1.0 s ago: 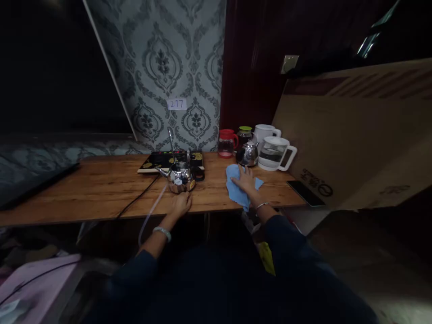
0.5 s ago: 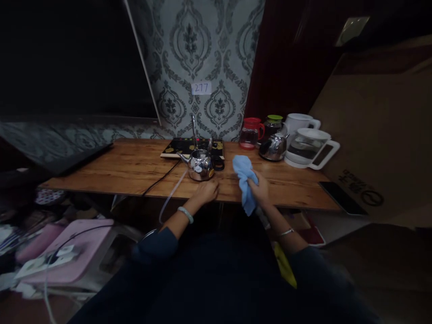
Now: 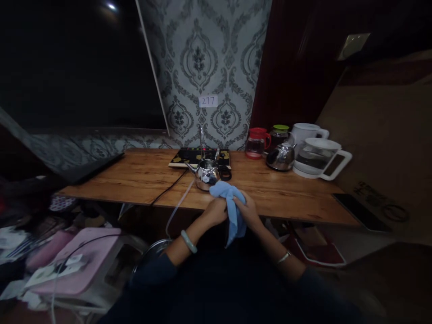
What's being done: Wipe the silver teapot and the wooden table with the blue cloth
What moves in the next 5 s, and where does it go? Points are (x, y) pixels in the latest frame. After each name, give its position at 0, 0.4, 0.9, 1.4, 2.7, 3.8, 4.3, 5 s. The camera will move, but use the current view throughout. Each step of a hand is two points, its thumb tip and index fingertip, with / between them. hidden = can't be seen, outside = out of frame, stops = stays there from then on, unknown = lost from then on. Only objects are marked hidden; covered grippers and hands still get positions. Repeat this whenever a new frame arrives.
blue cloth: (231, 206) (212, 210) (204, 185) (204, 203) (213, 201) (222, 208) (218, 212) (218, 212)
left hand: (229, 204)/(230, 204) (212, 200)/(209, 194) (206, 189)/(210, 175) (208, 197)/(214, 187) (214, 199)/(214, 186) (231, 209)/(233, 192) (201, 185)/(203, 182) (180, 160)/(183, 153)
right hand: (233, 196)/(230, 192) (212, 211)/(209, 200) (230, 191)/(227, 188) (231, 192)/(228, 190) (236, 188)/(233, 188) (227, 172)/(226, 166) (225, 167)/(226, 160) (226, 173)/(227, 169)

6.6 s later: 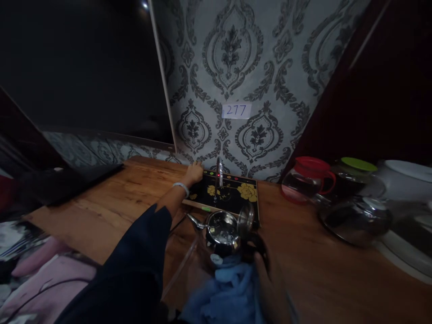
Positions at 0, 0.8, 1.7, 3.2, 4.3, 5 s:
blue cloth: (226, 295) (226, 295) (226, 295) (226, 295) (238, 286) (219, 286)
left hand: (201, 173)/(205, 169) (178, 229)/(177, 217) (179, 242)/(180, 229) (216, 266)/(202, 236) outside/(259, 296) (210, 312)/(217, 292)
right hand: (257, 250)/(257, 235) (252, 246)/(255, 220) (249, 245)/(251, 220) (253, 248)/(258, 226) (270, 272)/(267, 250) (249, 245)/(253, 250)

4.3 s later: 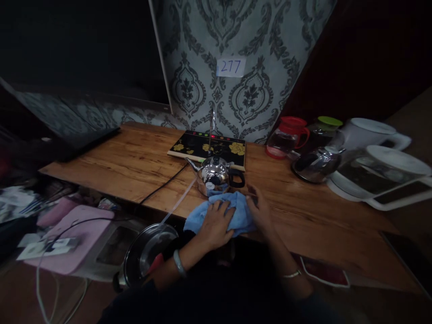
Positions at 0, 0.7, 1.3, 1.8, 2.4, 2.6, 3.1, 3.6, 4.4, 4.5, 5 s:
blue cloth: (224, 213) (211, 213) (212, 217) (211, 213) (225, 180) (249, 185) (239, 188) (231, 185) (252, 189) (248, 191) (234, 195)
silver teapot with black handle: (215, 176) (214, 177) (225, 182) (259, 189) (264, 186) (271, 190) (265, 186) (264, 185) (271, 184) (271, 183) (267, 185)
left hand: (233, 229)/(237, 209) (203, 216)/(208, 205) (204, 221)/(211, 210) (206, 216)/(210, 207) (226, 177)/(221, 169) (253, 182)/(248, 166) (245, 186)/(245, 178) (238, 185)/(228, 170) (251, 196)/(252, 185) (248, 198)/(249, 186) (237, 193)/(235, 186)
right hand: (245, 196)/(245, 185) (231, 174)/(235, 181) (242, 183)/(242, 190) (275, 197)/(270, 204) (283, 206)/(277, 203) (285, 207)/(281, 199) (276, 208)/(277, 197) stops

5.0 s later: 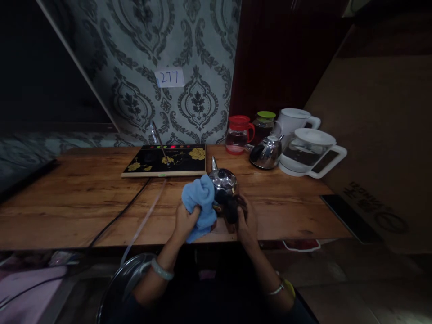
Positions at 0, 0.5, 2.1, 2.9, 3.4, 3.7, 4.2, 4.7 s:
blue cloth: (200, 205) (205, 185) (252, 217) (252, 198) (255, 202) (252, 201) (233, 196) (242, 202)
silver teapot with black handle: (223, 187) (224, 189) (216, 186) (218, 188) (220, 189) (219, 190) (211, 190) (215, 193)
left hand: (199, 203)/(198, 195) (208, 173)/(207, 168) (246, 270)/(248, 216) (230, 216)/(230, 208) (241, 213)/(239, 209) (226, 207)/(222, 216) (206, 206)/(204, 216) (206, 207)/(206, 216)
right hand: (239, 206)/(238, 195) (239, 206)/(238, 196) (240, 234)/(247, 216) (236, 183)/(235, 172) (244, 190)/(242, 178) (247, 186)/(248, 177) (227, 186)/(228, 171) (237, 186)/(233, 184)

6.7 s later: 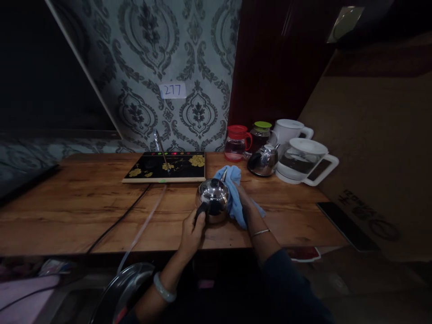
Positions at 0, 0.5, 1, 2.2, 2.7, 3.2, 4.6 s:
blue cloth: hidden (238, 197) (241, 211) (221, 236) (185, 190) (196, 200) (207, 224)
silver teapot with black handle: (214, 200) (213, 200) (213, 199) (211, 196) (211, 196) (213, 198) (229, 194)
left hand: (205, 213)/(207, 219) (204, 213)/(204, 222) (204, 213)/(204, 223) (228, 269)/(209, 216) (190, 185)/(189, 181) (199, 189)/(201, 185) (212, 214)/(203, 202)

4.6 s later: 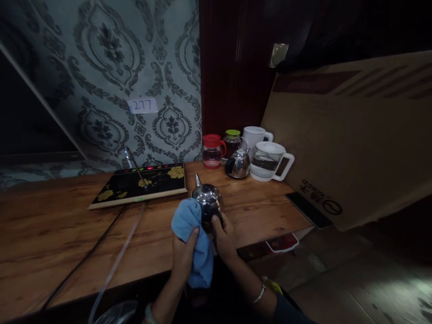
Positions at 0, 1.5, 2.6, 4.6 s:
blue cloth: (193, 238) (195, 237) (195, 237) (149, 245)
silver teapot with black handle: (207, 202) (211, 173) (211, 170) (214, 172)
left hand: (196, 226)/(186, 216) (200, 232)/(193, 224) (200, 232)/(193, 225) (159, 239)/(146, 219)
right hand: (214, 214)/(210, 217) (221, 173)/(222, 179) (221, 169)/(223, 175) (227, 196)/(225, 193)

